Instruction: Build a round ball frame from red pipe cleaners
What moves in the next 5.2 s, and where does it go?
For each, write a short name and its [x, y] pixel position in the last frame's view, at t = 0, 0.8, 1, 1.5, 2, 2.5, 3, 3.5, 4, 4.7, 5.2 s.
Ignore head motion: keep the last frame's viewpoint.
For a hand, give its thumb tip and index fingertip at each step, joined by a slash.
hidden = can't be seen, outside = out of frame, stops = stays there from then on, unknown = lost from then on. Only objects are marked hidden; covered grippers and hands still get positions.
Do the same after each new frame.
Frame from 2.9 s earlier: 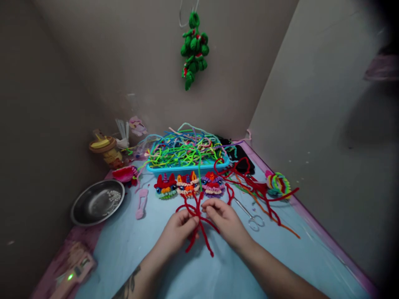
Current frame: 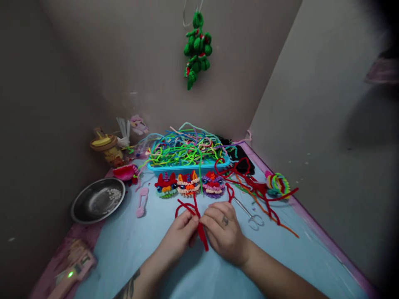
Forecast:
red pipe cleaner frame: [198, 218] [199, 218] [197, 218] [196, 216] [199, 215] [200, 215] [198, 213] [197, 213] [188, 206] [187, 207] [193, 211]
left hand: [201, 214]/[195, 228] [204, 227]/[199, 221] [201, 216]/[195, 221] [196, 213]/[197, 220] [196, 216]/[197, 223] [204, 219]/[197, 220] [202, 213]/[198, 219] [198, 210]/[193, 220] [188, 201]/[186, 210] [186, 201]/[184, 210] [195, 207]/[188, 214]
right hand: [207, 222]/[198, 222] [207, 216]/[200, 218] [206, 218]/[197, 220] [203, 217]/[199, 220] [200, 216]/[205, 220] [203, 214]/[206, 219] [202, 216]/[201, 216] [207, 209]/[205, 201] [200, 216]/[201, 224] [193, 225]/[196, 234] [207, 203]/[212, 213]

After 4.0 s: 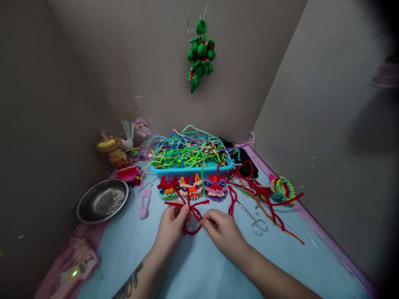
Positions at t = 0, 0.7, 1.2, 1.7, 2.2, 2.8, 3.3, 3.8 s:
red pipe cleaner frame: [190, 209] [189, 210] [195, 214] [200, 207] [203, 205] [207, 208] [211, 208] [208, 211]
left hand: [190, 204]/[188, 213] [189, 204]/[187, 212] [197, 210]/[190, 217] [198, 216]/[195, 214] [204, 220]/[203, 233] [205, 229]/[205, 243] [204, 218]/[205, 230] [196, 211]/[191, 196]
right hand: [202, 219]/[204, 228] [195, 228]/[198, 237] [210, 206]/[214, 216] [217, 197]/[219, 209] [223, 197]/[219, 206] [209, 208]/[211, 210] [210, 204]/[218, 213] [209, 208]/[216, 215]

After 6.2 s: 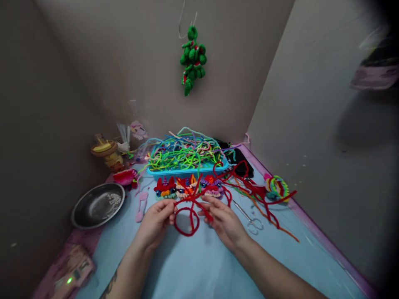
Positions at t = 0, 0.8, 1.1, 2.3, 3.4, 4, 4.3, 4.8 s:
red pipe cleaner frame: [193, 203] [197, 215] [194, 216] [189, 217] [182, 214] stops
small metal scissors: [249, 218] [249, 218] [249, 218] [246, 217] [232, 234] [212, 228] [213, 227] [223, 211]
left hand: [178, 203]/[177, 204] [197, 217]/[197, 219] [194, 214]/[190, 223] [190, 215]/[188, 224] [182, 209]/[177, 218] [184, 213]/[180, 222] [182, 213]/[177, 222] [183, 213]/[176, 222]
right hand: [209, 207]/[204, 199] [198, 214]/[203, 216] [197, 220]/[198, 214] [256, 221]/[253, 222] [231, 250]/[224, 247] [211, 246]/[210, 242] [216, 245]/[217, 242] [218, 221]/[217, 227]

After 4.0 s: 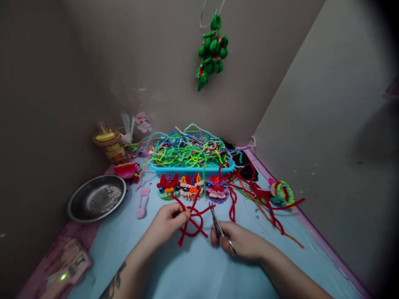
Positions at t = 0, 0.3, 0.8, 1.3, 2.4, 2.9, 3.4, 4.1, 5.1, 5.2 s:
red pipe cleaner frame: [191, 214] [190, 215] [190, 214] [196, 218] [195, 212] [193, 212] [205, 232] [199, 236] [197, 232] [197, 230]
small metal scissors: [220, 230] [220, 228] [235, 213] [227, 208] [229, 216] [235, 207] [238, 263] [233, 282] [207, 266] [214, 263]
left hand: [192, 212]/[186, 221] [190, 212]/[184, 221] [190, 212]/[183, 222] [199, 215]/[190, 225] [198, 211]/[196, 216] [193, 208]/[192, 221] [204, 227]/[199, 244] [218, 250]/[210, 242] [204, 245]/[207, 243] [205, 241]/[206, 240]
right hand: [219, 249]/[217, 245] [224, 247]/[224, 245] [228, 223]/[225, 229] [210, 215]/[215, 220] [209, 221]/[211, 225] [215, 211]/[213, 209] [212, 232]/[203, 229] [215, 245]/[204, 236] [207, 258]/[198, 239] [208, 259]/[199, 233]

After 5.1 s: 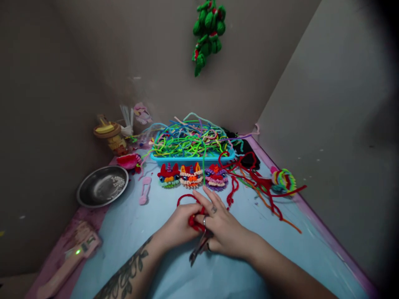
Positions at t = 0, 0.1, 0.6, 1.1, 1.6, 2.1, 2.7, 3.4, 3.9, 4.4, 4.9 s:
red pipe cleaner frame: [194, 217] [194, 214] [183, 204] [187, 205] [190, 208] [192, 210] [189, 214] [188, 207] [191, 210] [190, 208] [187, 208]
small metal scissors: [201, 246] [207, 243] [236, 197] [245, 196] [209, 214] [210, 215] [207, 227] [205, 214] [205, 218] [206, 219] [207, 213]
left hand: [200, 228]/[203, 226] [201, 224]/[201, 223] [196, 204]/[187, 209] [197, 201]/[193, 211] [198, 208]/[193, 218] [198, 213]/[196, 220] [206, 230]/[203, 237] [191, 206]/[186, 214] [193, 217]/[192, 223] [193, 216]/[191, 223] [191, 212]/[197, 201]
right hand: [203, 239]/[194, 223] [203, 240]/[195, 217] [219, 203]/[216, 216] [228, 209]/[222, 212] [212, 231]/[221, 223] [215, 231]/[221, 223] [213, 265]/[195, 248] [212, 237]/[216, 219] [211, 243]/[215, 225] [211, 237]/[220, 230] [212, 228]/[222, 227]

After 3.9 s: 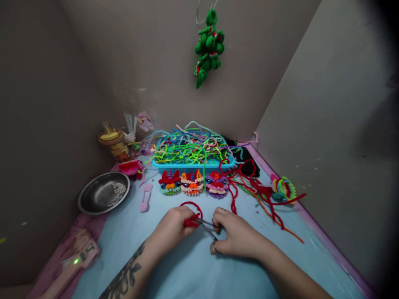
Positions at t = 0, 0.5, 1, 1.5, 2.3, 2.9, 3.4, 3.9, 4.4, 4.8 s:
red pipe cleaner frame: [192, 218] [191, 216] [189, 215] [188, 214] [187, 214] [188, 218] [187, 217] [187, 219] [187, 218] [182, 211]
small metal scissors: [206, 226] [208, 227] [209, 221] [209, 223] [209, 229] [212, 239] [208, 233] [210, 237] [210, 235] [235, 207]
left hand: [195, 225]/[193, 231] [195, 224]/[192, 231] [193, 220]/[198, 208] [193, 211]/[194, 216] [192, 214]/[191, 219] [195, 224]/[197, 229] [189, 219]/[191, 225] [191, 222]/[194, 228] [190, 220]/[192, 227] [191, 212]/[191, 201]
right hand: [213, 252]/[217, 234] [212, 246]/[221, 239] [214, 236]/[224, 236] [214, 244]/[221, 240] [212, 248]/[222, 244] [222, 266]/[215, 255] [211, 256]/[217, 249] [217, 261]/[217, 255] [214, 257]/[218, 253] [233, 215]/[231, 214]

